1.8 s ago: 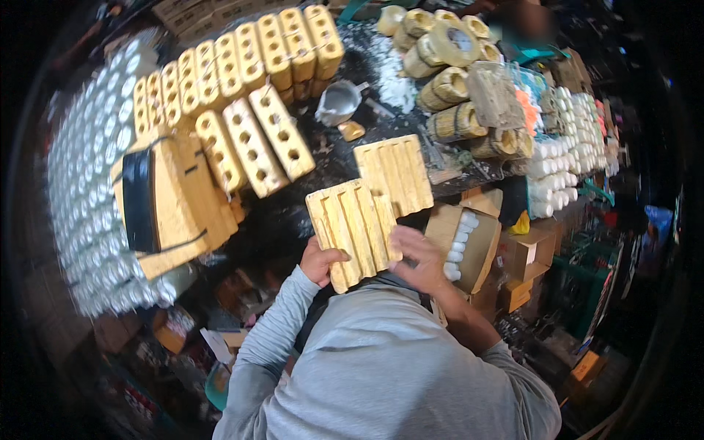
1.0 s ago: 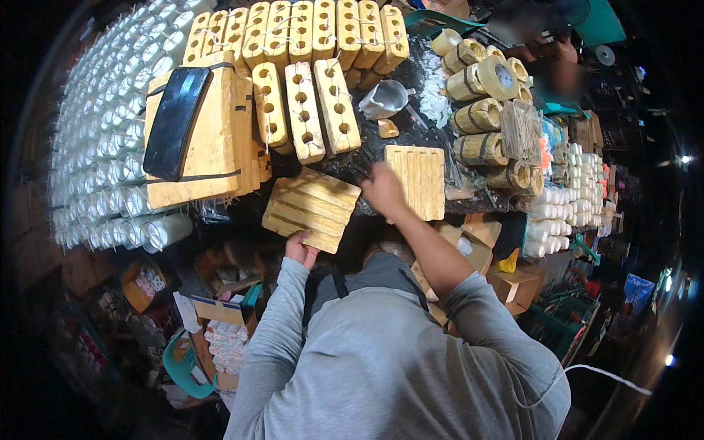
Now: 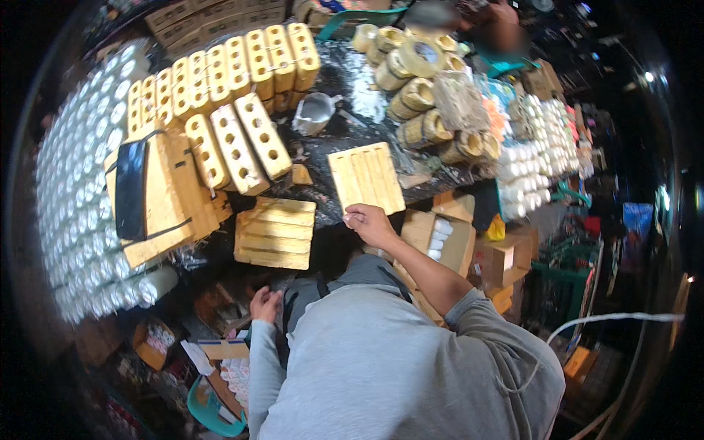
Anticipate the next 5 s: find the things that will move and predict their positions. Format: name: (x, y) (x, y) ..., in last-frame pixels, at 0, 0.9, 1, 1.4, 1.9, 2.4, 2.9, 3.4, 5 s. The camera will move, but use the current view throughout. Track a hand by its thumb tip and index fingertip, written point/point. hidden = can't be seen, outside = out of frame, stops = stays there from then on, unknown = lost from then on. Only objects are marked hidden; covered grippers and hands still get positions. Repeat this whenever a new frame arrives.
white wick string: (348, 216) (464, 189) (462, 204) (428, 320) (478, 327) (534, 361) outside outside (435, 201)
left hand: (278, 292)/(268, 287) (301, 306)/(284, 290) (310, 302)/(295, 284) (422, 330)/(453, 308) (482, 382)/(461, 373) unknown
right hand: (346, 218)/(347, 212) (461, 185)/(462, 185) (458, 210)/(457, 211) (426, 335)/(429, 338) (500, 328)/(499, 324) (411, 270)/(398, 272) (268, 350)/(264, 338) (312, 326)/(287, 268) (442, 243)/(421, 252)

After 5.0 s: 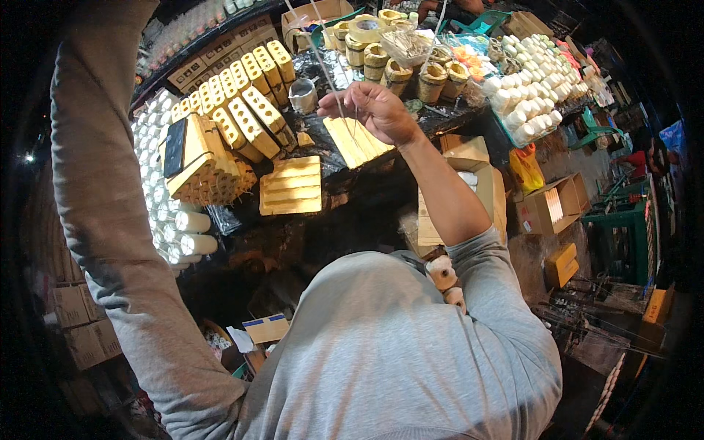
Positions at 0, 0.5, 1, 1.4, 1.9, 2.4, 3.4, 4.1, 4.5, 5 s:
white wick string: (321, 60) (306, 60) (279, 79) (322, 169) (337, 179) (334, 160) (308, 147) (297, 159) (313, 138) (302, 155)
white wick string: hidden hidden hidden hidden hidden hidden hidden hidden (316, 138) (306, 156)
utility knife: (383, 105) (383, 105) (383, 105) (383, 105) (383, 105) (371, 120) (337, 166) (389, 143) (364, 88) (358, 79)
right hand: (353, 91)/(345, 106) (344, 109)/(335, 121) (341, 140)/(337, 155) (364, 188)/(358, 169) (341, 175)/(337, 179) (394, 119)/(396, 113) (346, 191)/(347, 179) (381, 161)/(388, 161) (364, 104)/(373, 101) (306, 148)/(304, 146)

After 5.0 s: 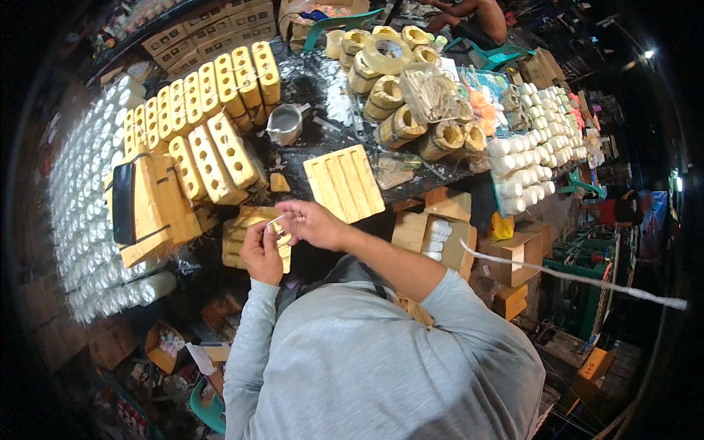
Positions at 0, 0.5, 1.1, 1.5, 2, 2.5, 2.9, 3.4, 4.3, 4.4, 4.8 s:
white wick string: (276, 221) (258, 258) (472, 292) (391, 298) (387, 233) (346, 108) (368, 99) (361, 202) (354, 184) stops
white wick string: (282, 233) (269, 244) (265, 235) (259, 243) stops
left hand: (268, 226)/(271, 225) (263, 242)/(263, 239) (220, 241)/(212, 234) (369, 306)/(373, 250) (330, 125)/(364, 115) unknown
right hand: (282, 216)/(279, 204) (272, 253)/(272, 248) (457, 298)/(461, 298) (407, 292)/(410, 290) (407, 200)/(408, 198) (370, 135)/(352, 137) (369, 162)/(358, 170) (376, 240)/(374, 242) (371, 224)/(371, 225) (372, 224)/(372, 223) (359, 232)/(367, 228)

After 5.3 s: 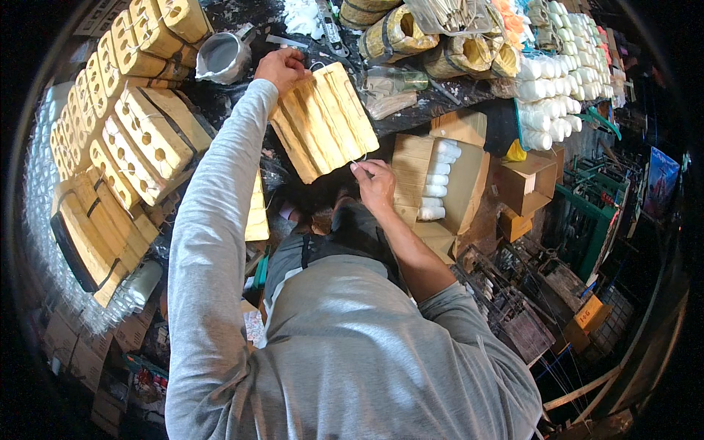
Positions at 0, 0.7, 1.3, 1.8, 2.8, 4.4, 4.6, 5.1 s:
white wick string: (226, 214) (226, 214) (266, 238) (242, 355) (223, 266) (308, 135) (308, 133) (301, 134)
left hand: (308, 74)/(298, 59) (291, 187)/(287, 178) (271, 250)/(260, 229) (197, 357)/(208, 355) (141, 160)/(144, 125) (276, 91)/(283, 82) (275, 87)/(276, 75) (273, 92)/(265, 78)
right hand: (354, 167)/(358, 165) (351, 204)/(353, 199) (286, 228)/(289, 222) (312, 262)/(310, 244) (328, 256)/(325, 259) (332, 174)/(330, 174) (343, 173)/(341, 175) (317, 182)/(323, 179)

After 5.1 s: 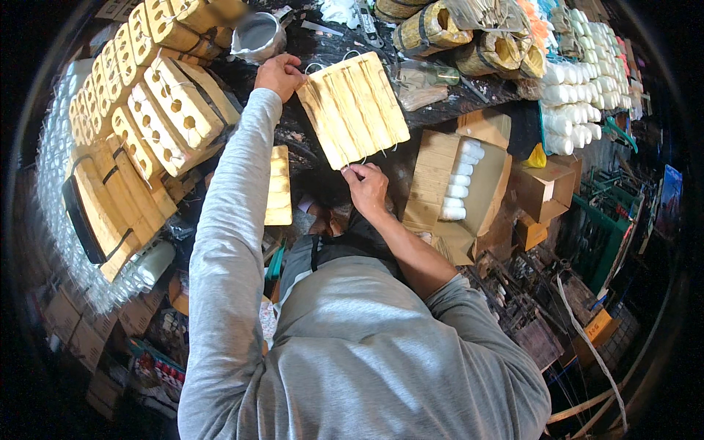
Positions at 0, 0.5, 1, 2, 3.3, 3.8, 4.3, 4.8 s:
white wick string: (333, 119) (319, 71) stops
left hand: (304, 77)/(296, 64) (303, 75)/(292, 69) (284, 58)/(254, 61) (309, 56)/(270, 64) (328, 105)/(310, 98) (362, 105)/(333, 81) (366, 107)/(334, 82) (367, 108)/(335, 83)
right hand: (344, 171)/(350, 169) (352, 189)/(361, 178) (266, 46)/(274, 40) (303, 78)/(308, 74) (353, 89)/(334, 66) (359, 77)/(333, 64) (356, 75)/(336, 58) (333, 66)/(323, 69)

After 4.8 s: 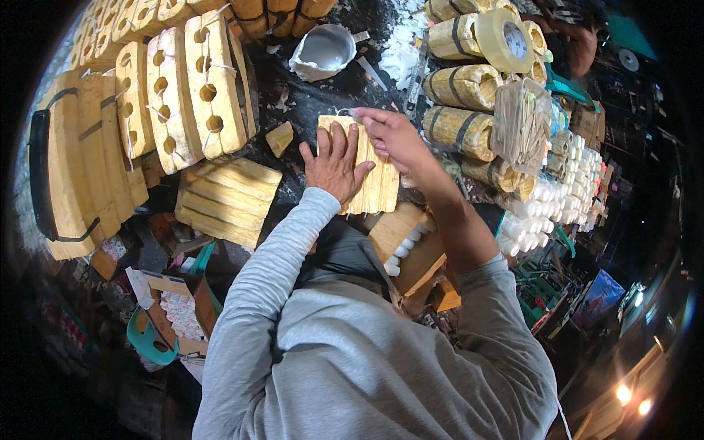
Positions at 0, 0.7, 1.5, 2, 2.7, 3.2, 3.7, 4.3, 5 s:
thin metal blade strip: (372, 73) (372, 73) (372, 73) (372, 73) (369, 72) (342, 73) (322, 71) stops
left hand: (367, 165)/(351, 128) (370, 164)/(353, 128) (369, 164)/(354, 128) (381, 157)/(373, 123) stops
right hand: (365, 119)/(353, 114) (363, 109)/(353, 101) (397, 139)/(381, 117) (392, 141)/(382, 118) (367, 94)/(371, 72) (325, 77)/(324, 78) (315, 75)/(309, 72) (308, 81)/(305, 74) (316, 84)/(316, 76)

